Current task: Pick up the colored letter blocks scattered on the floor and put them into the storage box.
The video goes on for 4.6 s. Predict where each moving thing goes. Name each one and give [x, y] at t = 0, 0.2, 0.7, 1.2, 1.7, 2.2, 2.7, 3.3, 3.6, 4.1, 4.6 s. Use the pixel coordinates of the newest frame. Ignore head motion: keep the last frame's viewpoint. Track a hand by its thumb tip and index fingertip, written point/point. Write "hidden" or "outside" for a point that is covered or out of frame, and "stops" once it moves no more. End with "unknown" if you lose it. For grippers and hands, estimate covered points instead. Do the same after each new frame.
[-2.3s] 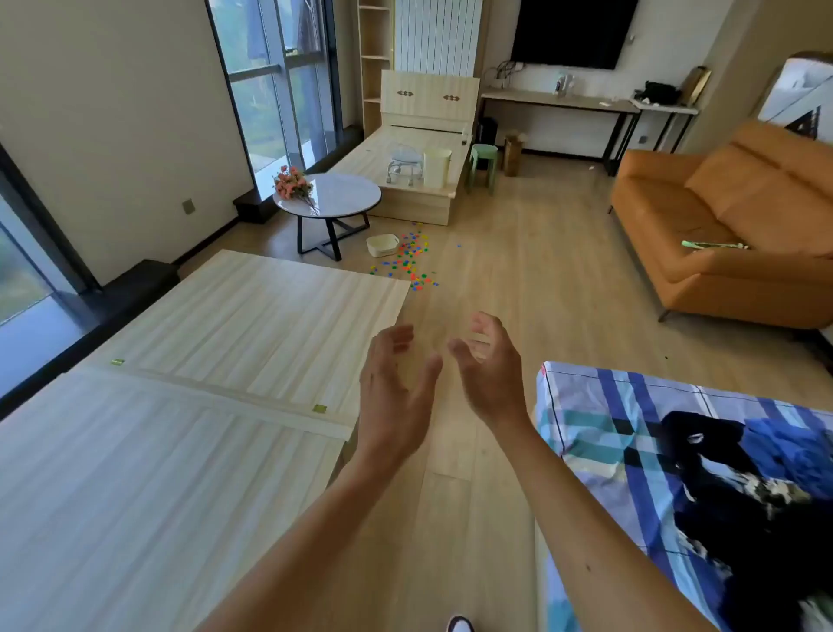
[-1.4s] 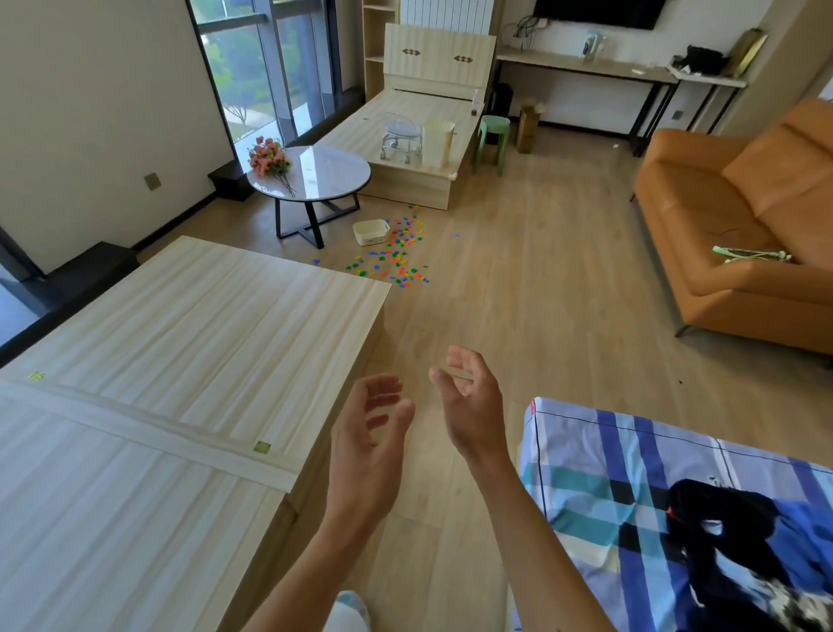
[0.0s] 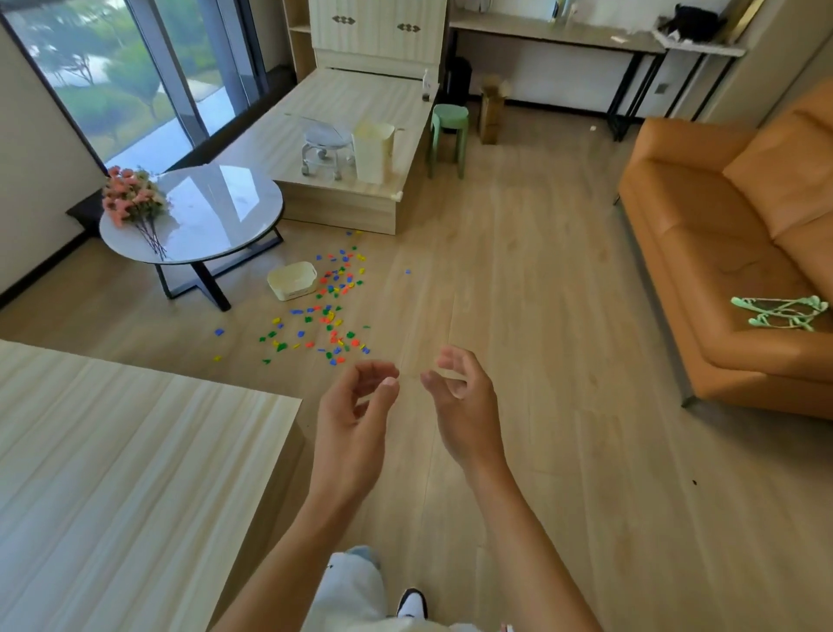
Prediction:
left hand: [392, 380]/[400, 372] [426, 304]/[429, 298] [473, 176]/[477, 171] [477, 119]/[478, 120] [403, 104]/[402, 105] [354, 125]/[353, 124] [338, 231]/[337, 232] [330, 304]/[328, 305] [347, 327]/[344, 328] [368, 345]/[359, 346] [358, 348]/[354, 347]
right hand: [423, 371]/[437, 348] [443, 316]/[453, 299] [479, 195]/[487, 191] [483, 141]/[485, 140] [410, 123]/[408, 121] [366, 138]/[363, 141] [346, 239]/[340, 239] [334, 312]/[326, 314] [355, 325]/[347, 329] [352, 332]/[351, 335] [351, 335]/[351, 339]

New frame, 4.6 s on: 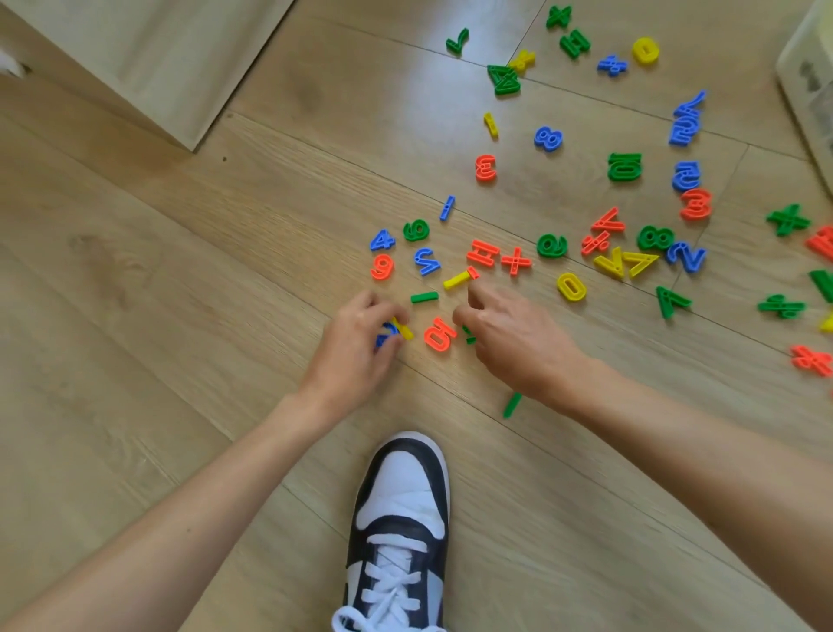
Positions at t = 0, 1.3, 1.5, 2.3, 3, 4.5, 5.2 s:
blue number 2: [387, 336] [374, 239] [384, 239] [385, 242] [386, 244] hidden hidden
yellow stick piece: [402, 328] [413, 257] [413, 257] [413, 257] [413, 257] hidden [687, 53]
red number 10: [440, 335] [428, 271] [451, 240] [485, 249] [514, 257] hidden [782, 70]
green number 10: [470, 335] [443, 271] [466, 244] [481, 243] [494, 242] hidden outside
blue number 4: [383, 240] [379, 234] [393, 222] [385, 228] [379, 233] hidden hidden
red number 9: [381, 267] [388, 262] [419, 261] [419, 261] [419, 261] hidden [681, 108]
green number 9: [416, 231] [416, 231] [416, 231] [417, 224] [374, 248] hidden [657, 146]
blue number 2: [427, 262] [427, 262] [427, 262] [421, 257] [500, 224] hidden [808, 94]
red H-shaped piece: [483, 253] hidden hidden hidden [483, 272] hidden [800, 131]
left hand: [398, 337]/[407, 321] [392, 235]/[395, 233] [386, 214]/[395, 209] [422, 230]/[411, 214] [380, 201]/[389, 230] [480, 310]/[464, 283] [676, 103]/[669, 130]
right hand: [481, 325]/[463, 320] [428, 278]/[423, 259] [454, 230]/[440, 227] [423, 254]/[431, 238] [500, 213]/[482, 231] [488, 273]/[483, 264] [791, 54]/[787, 21]

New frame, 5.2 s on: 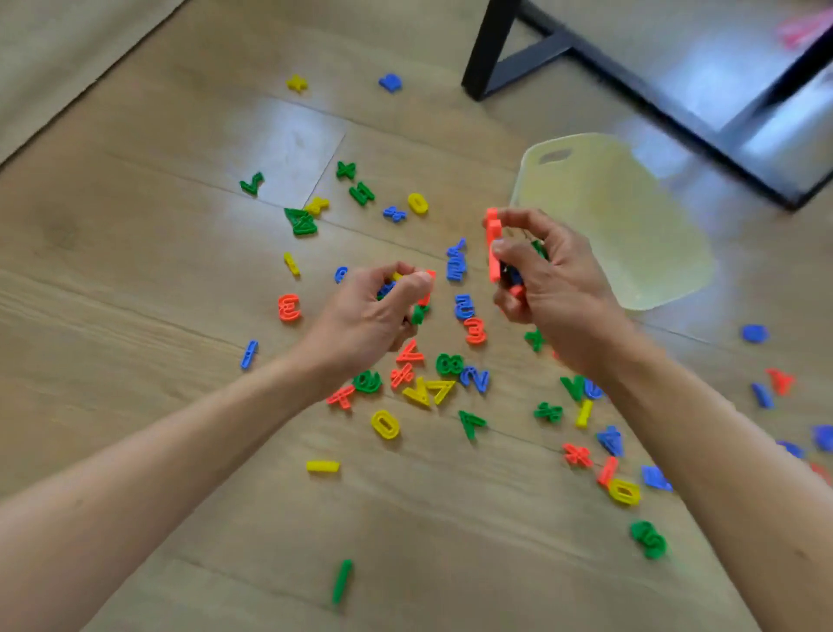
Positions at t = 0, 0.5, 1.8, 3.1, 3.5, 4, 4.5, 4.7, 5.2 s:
red number 10: [495, 248] [662, 256] [594, 260] stops
red number 9: [426, 287] [638, 225] hidden hidden hidden hidden hidden hidden hidden
blue number 2: [510, 274] [660, 238] hidden hidden hidden hidden hidden hidden hidden
red H-shaped piece: [517, 292] [649, 211] hidden hidden hidden hidden hidden hidden hidden
green stick piece: [342, 581] hidden hidden hidden hidden [371, 396] hidden hidden hidden
red plus sign: [341, 396] [341, 396] [341, 396] [348, 394] [356, 394] [393, 360] hidden hidden hidden
green number 6: [367, 382] [367, 382] [367, 382] [420, 368] [423, 390] [432, 383] [378, 366] [374, 345] [359, 340]
yellow number 0: [385, 425] [385, 425] [380, 432] [429, 364] [424, 387] [430, 380] [387, 356] [380, 352] [365, 354]
yellow V-shaped piece: [416, 392] [416, 392] [416, 392] [416, 392] [413, 395] [416, 385] [388, 389] [373, 371] [355, 369]
left hand: [427, 274]/[425, 298] [625, 198]/[637, 217] [341, 592]/[350, 574] [339, 396]/[341, 383] [350, 403]/[351, 389] [389, 365]/[393, 347] [388, 323]/[425, 357] [379, 319]/[407, 349] [359, 322]/[387, 345]
right hand: [492, 246]/[482, 225] [658, 217]/[641, 216] [372, 436]/[374, 418] [424, 377]/[424, 369] [420, 401]/[424, 382] [429, 385]/[424, 373] [387, 380]/[392, 357] [385, 358]/[394, 338] [407, 387]/[393, 358]

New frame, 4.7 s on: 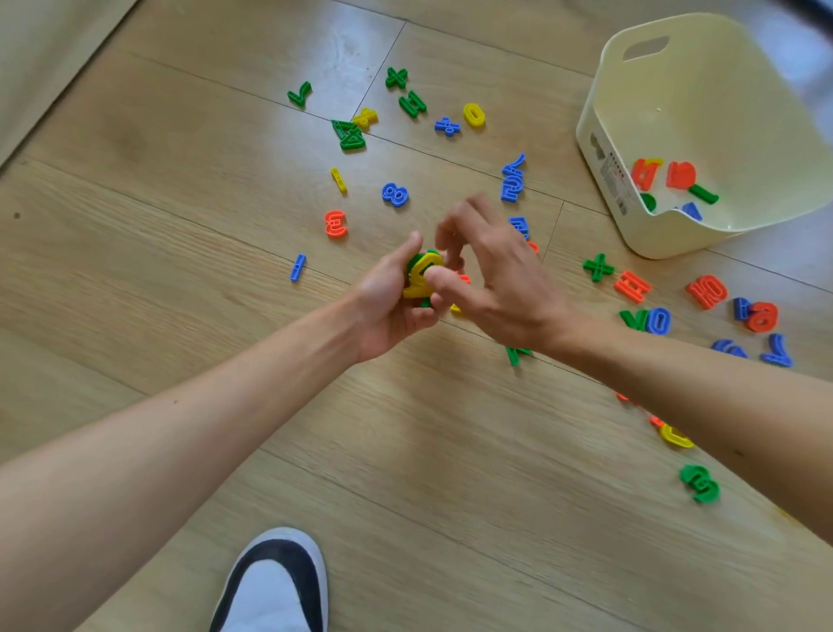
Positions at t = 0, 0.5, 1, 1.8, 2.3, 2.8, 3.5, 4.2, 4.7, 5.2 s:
green number 6: [419, 261] [404, 257] [400, 255] [403, 263] [392, 259] [421, 268] [427, 271] [447, 282] hidden hidden
yellow number 0: [424, 268] [409, 271] [404, 270] [406, 268] [394, 272] [422, 281] [429, 286] [448, 297] [466, 295] [711, 143]
yellow V-shaped piece: [416, 288] [399, 287] [398, 285] [407, 294] [391, 292] [418, 302] [424, 306] [441, 317] [460, 317] [703, 155]
red V-shaped piece: hidden hidden [464, 299] [394, 284] [404, 287] [413, 290] [420, 294] [437, 305] hidden hidden
red division sign: [438, 299] [438, 299] [438, 299] [438, 299] [440, 288] [532, 247] [516, 231] [520, 299] [543, 258] [797, 131]
red number 3: [528, 255] [528, 255] [528, 255] [528, 255] [528, 255] [537, 247] [523, 234] [531, 300] [558, 265] hidden
blue number 5: [519, 227] [519, 227] [519, 227] [519, 227] [519, 227] [519, 227] [515, 239] [526, 309] [539, 269] [720, 209]
green number 8: [518, 298] [518, 298] [518, 298] [518, 298] [518, 298] [518, 298] [518, 298] [540, 313] [528, 265] [678, 198]
left hand: [425, 232]/[452, 264] [405, 237]/[432, 261] [406, 233]/[426, 258] [410, 227]/[432, 250] [392, 233]/[412, 258] [423, 244]/[443, 269] [431, 245]/[451, 272] [451, 258]/[470, 286] [472, 257]/[493, 279] [733, 83]/[736, 123]
right hand: [429, 267]/[439, 249] [450, 309]/[438, 279] [459, 290]/[459, 296] [413, 268]/[395, 257] [435, 287]/[433, 281] [509, 247]/[525, 235] [504, 240]/[512, 227] [516, 312]/[523, 296] [523, 277]/[547, 257] [748, 150]/[796, 133]

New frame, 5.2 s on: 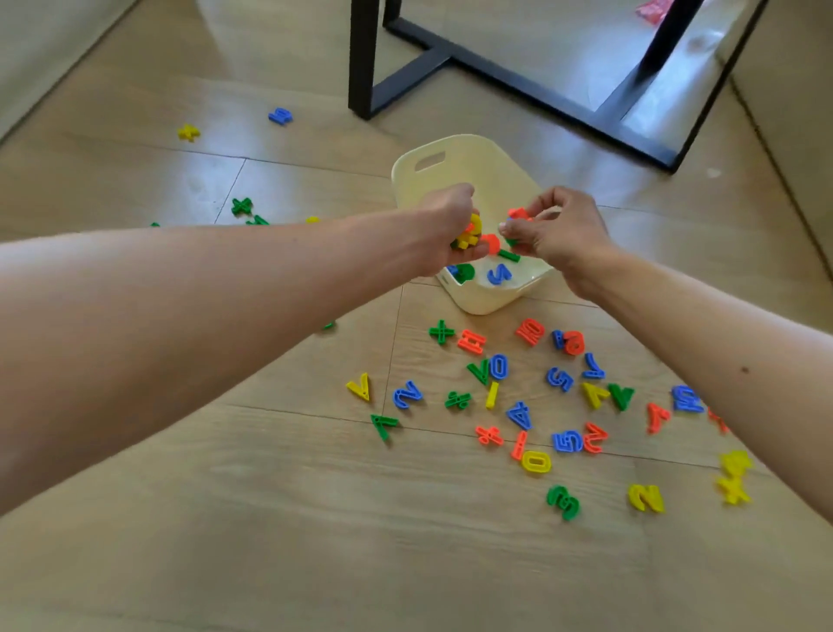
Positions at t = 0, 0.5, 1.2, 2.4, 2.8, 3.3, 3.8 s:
blue V-shaped piece: hidden hidden outside hidden [643, 467] [660, 462] [680, 457]
yellow number 2: [646, 498] [646, 498] [646, 498] [646, 498] [662, 488] [684, 474] [671, 454]
pair of yellow pieces: [734, 477] [734, 477] [734, 477] [734, 477] [733, 462] [735, 473] [674, 441]
left hand: [468, 189]/[478, 216] [497, 177]/[488, 211] outside [684, 476]/[674, 507] [675, 506]/[657, 468] [688, 443]/[699, 474] [686, 410]/[712, 442]
right hand: [498, 231]/[524, 214] [558, 231]/[546, 223] outside [745, 514]/[763, 481] [722, 471]/[733, 438] [733, 483]/[734, 461] [727, 429]/[724, 411]

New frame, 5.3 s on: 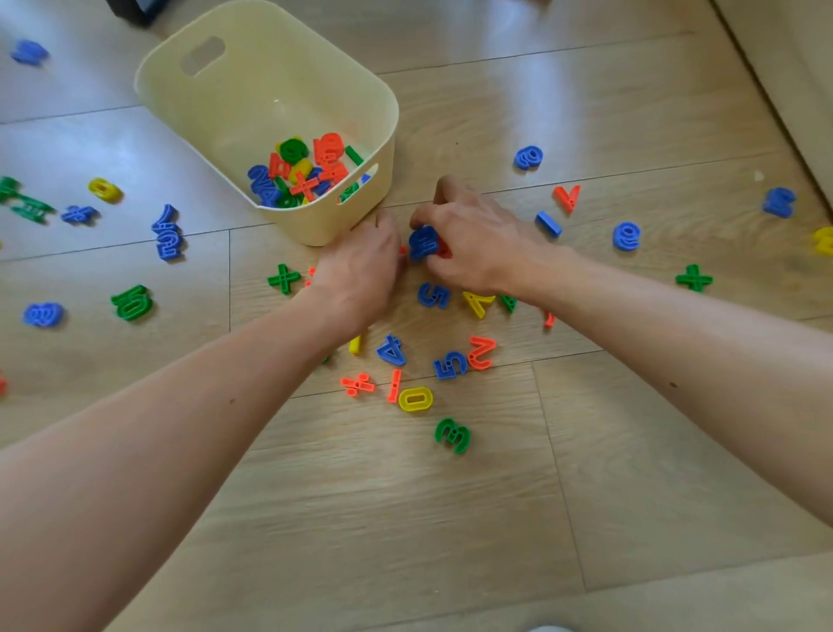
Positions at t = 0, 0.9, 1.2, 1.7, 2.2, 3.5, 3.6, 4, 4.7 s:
yellow number 2: hidden [306, 124] [265, 120] hidden hidden hidden hidden hidden hidden
pair of yellow pieces: hidden [309, 136] [270, 132] hidden hidden hidden hidden hidden hidden
red number 4: hidden [395, 124] [317, 91] hidden hidden hidden hidden hidden hidden
blue number 10: [423, 242] [389, 68] [313, 46] [313, 161] stops
red number 10: hidden [310, 89] [238, 79] hidden hidden hidden hidden hidden hidden
red number 6: [442, 248] [396, 117] [320, 98] hidden hidden hidden hidden hidden hidden
small blue symbol piece: hidden [381, 122] [299, 137] hidden hidden hidden hidden hidden hidden
red V-shaped piece: [566, 198] [566, 198] [566, 198] [566, 198] [566, 198] [578, 200] [582, 213] [589, 223] hidden
blue stick piece: [548, 224] [548, 224] [548, 224] [548, 224] [548, 224] hidden hidden [575, 231] hidden
blue number 6: [626, 236] [626, 236] [626, 236] [626, 236] [626, 236] [626, 236] [626, 236] [626, 236] [610, 249]
blue number 2: [778, 202] [778, 202] [778, 202] [778, 202] [778, 202] [702, 222] [664, 240] [649, 249] [631, 236]
yellow number 3: [823, 240] [823, 240] [823, 240] [823, 240] [823, 240] hidden hidden [676, 271] [636, 258]
green plus sign: [694, 278] [694, 278] [694, 278] [694, 278] [694, 278] [694, 278] [694, 278] [682, 289] [648, 291]
left hand: [399, 248]/[383, 223] [296, 51]/[317, 98] [230, 78]/[255, 88] [236, 51]/[254, 51] [543, 161]/[539, 151] [585, 201]/[585, 186] [589, 225]/[594, 198] [568, 239]/[591, 213] [607, 250]/[612, 228]
right hand: [430, 246]/[415, 221] [366, 95]/[361, 75] [283, 63]/[292, 57] [384, 73]/[364, 65] [724, 201]/[726, 180] [719, 240]/[700, 221] [683, 254]/[665, 238] [668, 308]/[663, 241] [628, 267]/[626, 219]

